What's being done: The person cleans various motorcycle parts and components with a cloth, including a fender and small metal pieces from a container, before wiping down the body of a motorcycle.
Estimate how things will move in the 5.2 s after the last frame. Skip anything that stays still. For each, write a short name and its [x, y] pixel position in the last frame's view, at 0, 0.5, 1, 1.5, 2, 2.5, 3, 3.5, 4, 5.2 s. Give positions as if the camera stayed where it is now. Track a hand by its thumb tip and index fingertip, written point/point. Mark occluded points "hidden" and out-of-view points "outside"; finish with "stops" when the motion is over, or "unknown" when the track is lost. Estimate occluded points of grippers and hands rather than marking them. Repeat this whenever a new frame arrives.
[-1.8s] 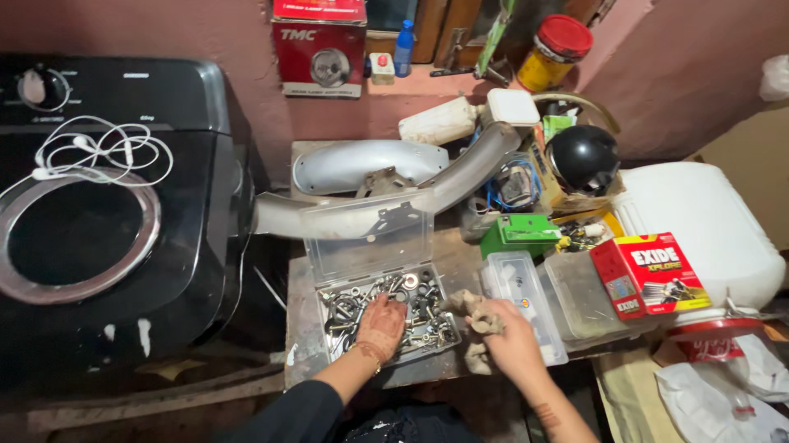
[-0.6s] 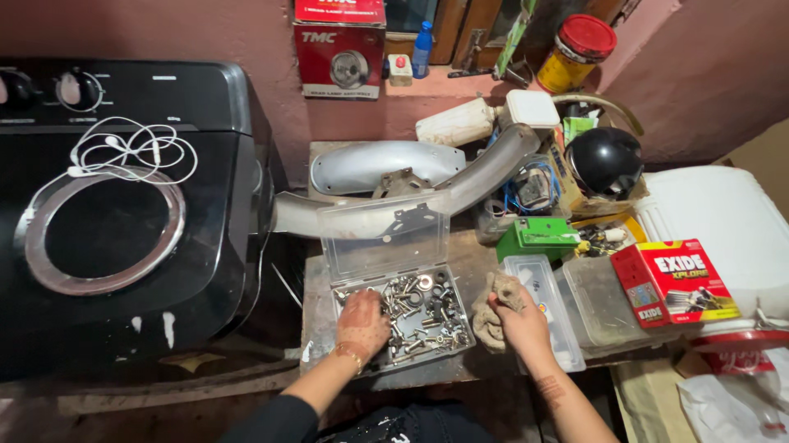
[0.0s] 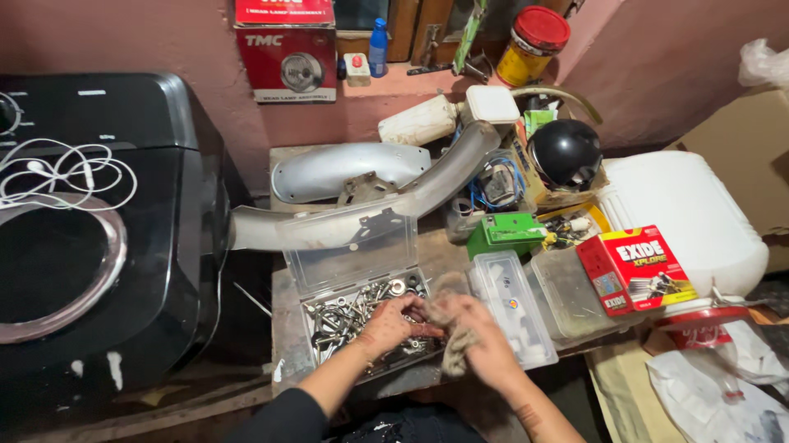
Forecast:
beige cleaning cloth: [452, 330] [384, 329] [476, 310] [421, 358] [377, 332] [458, 310] [480, 341] [462, 331] [392, 303] [368, 307]
left hand: [433, 338]/[425, 317] [377, 346]/[383, 314] [379, 337]/[380, 329] [415, 324]/[419, 316] [365, 307]/[363, 300] [354, 322]/[347, 300] [412, 322]/[429, 318] [385, 318]/[396, 311] [367, 291]/[378, 288] [312, 300]/[323, 294]
right hand: [465, 341]/[447, 316] [394, 335]/[385, 326] [485, 305]/[489, 282] [426, 331]/[420, 316] [381, 332]/[377, 313] [454, 295]/[465, 287] [472, 327]/[484, 317] [457, 317]/[466, 305] [409, 302]/[388, 277] [380, 271]/[365, 267]

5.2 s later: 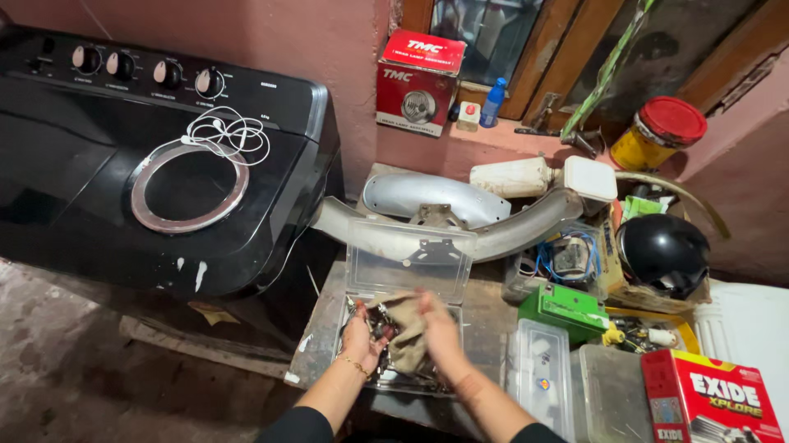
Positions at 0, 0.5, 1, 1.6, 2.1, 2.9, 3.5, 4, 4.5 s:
beige cleaning cloth: [406, 330] [500, 338] [452, 344] [447, 346] [473, 345] [499, 371] [452, 358] [450, 370] [502, 362]
left hand: [362, 308]/[374, 307] [421, 354]/[426, 338] [439, 348]/[442, 344] [430, 319]/[432, 321] [361, 329]/[351, 316] [418, 338]/[421, 334] [441, 333]/[441, 315] [382, 296]/[378, 296] [429, 335]/[432, 323]
right hand: [426, 300]/[416, 293] [527, 308]/[510, 306] [470, 363]/[462, 337] [449, 333]/[448, 316] [476, 336]/[475, 321] [503, 357]/[507, 340] [458, 339]/[457, 331] [471, 334]/[473, 331] [560, 339]/[543, 329]

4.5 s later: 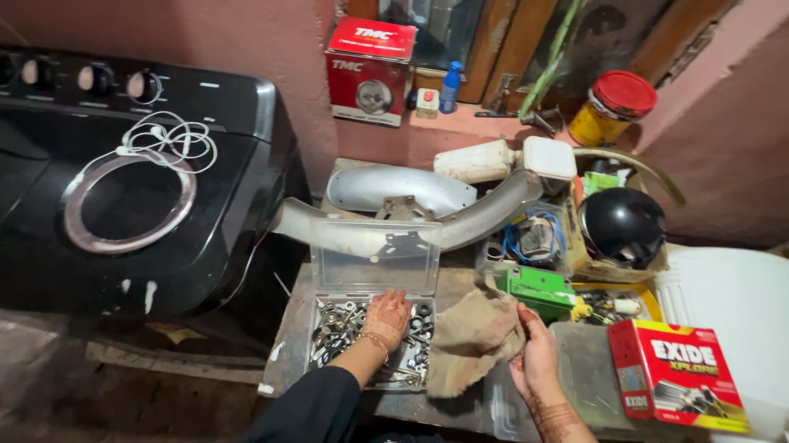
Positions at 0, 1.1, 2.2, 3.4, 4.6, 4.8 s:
beige cleaning cloth: [472, 338] [378, 339] [430, 323] [478, 389] [381, 319] [400, 352]
left hand: [404, 319]/[406, 307] [345, 307]/[338, 305] [394, 267]/[404, 273] [398, 359]/[414, 334] [327, 330]/[314, 291] [329, 341]/[320, 294]
right hand: [526, 312]/[511, 304] [392, 353]/[387, 328] [449, 308]/[470, 296] [490, 337]/[508, 341] [390, 328]/[387, 317] [386, 337]/[381, 307]

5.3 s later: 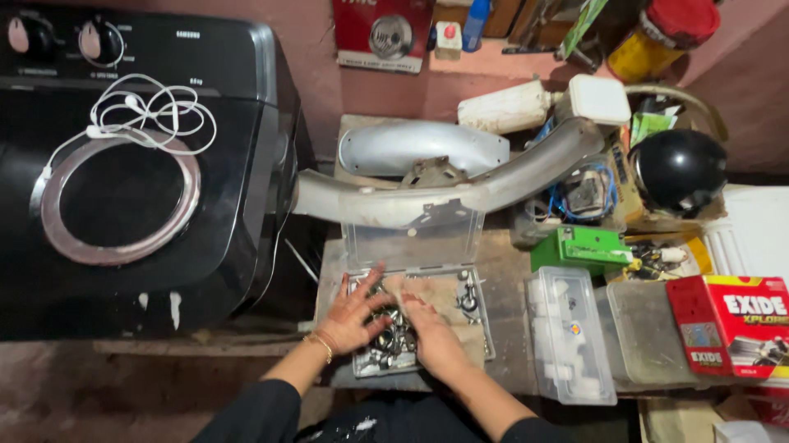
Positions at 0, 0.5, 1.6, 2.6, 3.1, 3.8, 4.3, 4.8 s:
beige cleaning cloth: [441, 314] [438, 313] [416, 310] [417, 297] [455, 289] [435, 288] [422, 306] [435, 290]
left hand: [389, 322]/[394, 298] [350, 316]/[350, 276] [349, 341]/[345, 289] [351, 342]/[358, 296] [381, 357]/[373, 298] [376, 322]/[371, 308] [366, 326]/[354, 281] [360, 338]/[344, 290]
right hand: [429, 326]/[410, 294] [428, 337]/[403, 305] [435, 356]/[395, 326] [418, 329]/[390, 300] [463, 310]/[457, 295] [466, 306]/[452, 276] [446, 342]/[410, 335] [446, 322]/[424, 306]

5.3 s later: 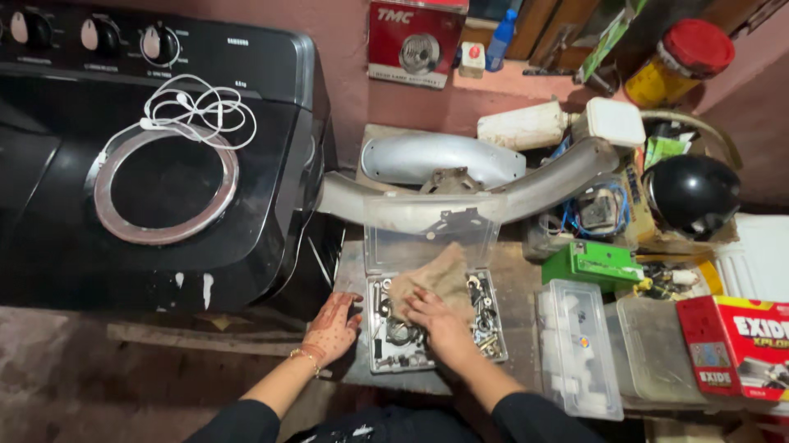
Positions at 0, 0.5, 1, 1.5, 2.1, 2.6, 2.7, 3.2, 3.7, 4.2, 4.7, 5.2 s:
beige cleaning cloth: [434, 287] [465, 317] [501, 302] [606, 356] [581, 354] [463, 358] [429, 358] [426, 359] [679, 415] [763, 423] [473, 314] [454, 302]
clear hinged box of bolts: [432, 316] [432, 316] [432, 315] [448, 322] [442, 313] [391, 297] [382, 293] [386, 284] [406, 284] stops
red Exide battery box: [737, 348] [737, 348] [737, 348] [737, 348] [737, 348] [737, 348] [737, 348] [737, 348] [737, 348] [776, 332] [430, 246] [390, 219]
grimy translucent lidded container: [657, 351] [657, 351] [657, 351] [657, 351] [657, 351] [657, 351] [657, 351] [657, 351] [657, 351] [709, 380] [414, 312] [386, 291]
left hand: [354, 319]/[357, 299] [373, 274]/[349, 233] [374, 230]/[363, 198] [417, 373]/[397, 357] [402, 362]/[410, 349] [372, 315]/[348, 288] [358, 301]/[336, 273] [359, 282]/[349, 257] [575, 321]/[576, 300] [666, 354]/[636, 323] [376, 305]/[361, 283] [341, 270]/[330, 253]
right hand: [432, 328]/[406, 308] [496, 303]/[488, 281] [474, 306]/[459, 282] [523, 331]/[520, 307] [494, 352]/[491, 320] [420, 305]/[450, 309] [406, 308]/[433, 324] [418, 305]/[435, 315] [757, 375]/[750, 392] outside/[751, 360] [457, 268]/[453, 255] [440, 253]/[457, 238]

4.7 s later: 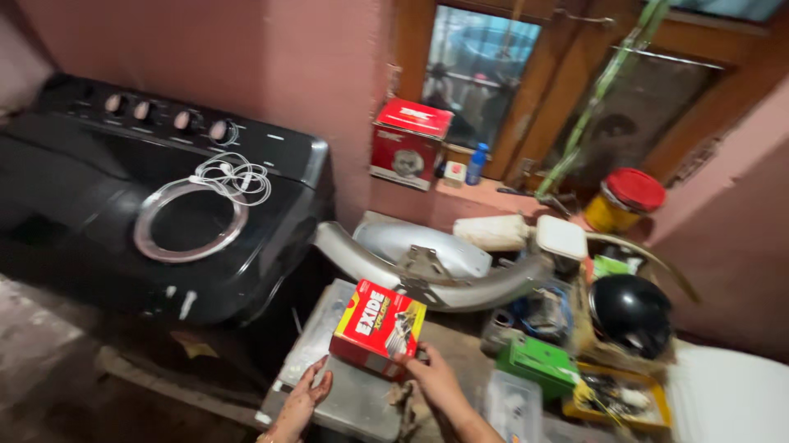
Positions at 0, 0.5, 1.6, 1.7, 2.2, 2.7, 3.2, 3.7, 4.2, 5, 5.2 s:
beige cleaning cloth: [411, 406] [397, 391] [475, 407] outside outside [462, 420] [352, 335] [407, 320] [372, 351] [431, 206] [442, 194]
red Exide battery box: [377, 329] [350, 300] [352, 300] [352, 300] [352, 300] [352, 300] [326, 292] [393, 269] [346, 299] [356, 283] [356, 283]
grimy translucent lidded container: [357, 394] [338, 369] [334, 370] [334, 370] [334, 370] [334, 370] [334, 370] [334, 370] hidden hidden hidden
narrow clear plastic box: [513, 409] [513, 409] [418, 363] [414, 357] [414, 357] [414, 357] [414, 357] [414, 357] hidden hidden hidden
clear container with red and metal parts: hidden outside outside outside outside [358, 385] [165, 352] [308, 336] [315, 350] hidden hidden
red TMC headlamp box: [408, 144] [408, 144] [408, 144] [408, 144] [408, 144] [408, 144] [408, 144] [408, 144] [408, 144] [409, 152] [414, 119]
left hand: [330, 383]/[323, 360] [309, 344]/[305, 326] [430, 373]/[438, 342] [470, 409]/[478, 383] outside [279, 386]/[273, 351] [125, 396]/[66, 364] [289, 360]/[248, 346] [285, 305]/[271, 297] [384, 132]/[379, 149] [373, 111]/[378, 128]
right hand: [399, 354]/[405, 344] [389, 338]/[414, 330] [500, 380]/[521, 371] [578, 430]/[606, 430] outside [467, 386]/[461, 380] [329, 320]/[342, 260] [380, 287]/[414, 243] [334, 319]/[367, 267] [445, 150]/[446, 173] [463, 138]/[462, 144]

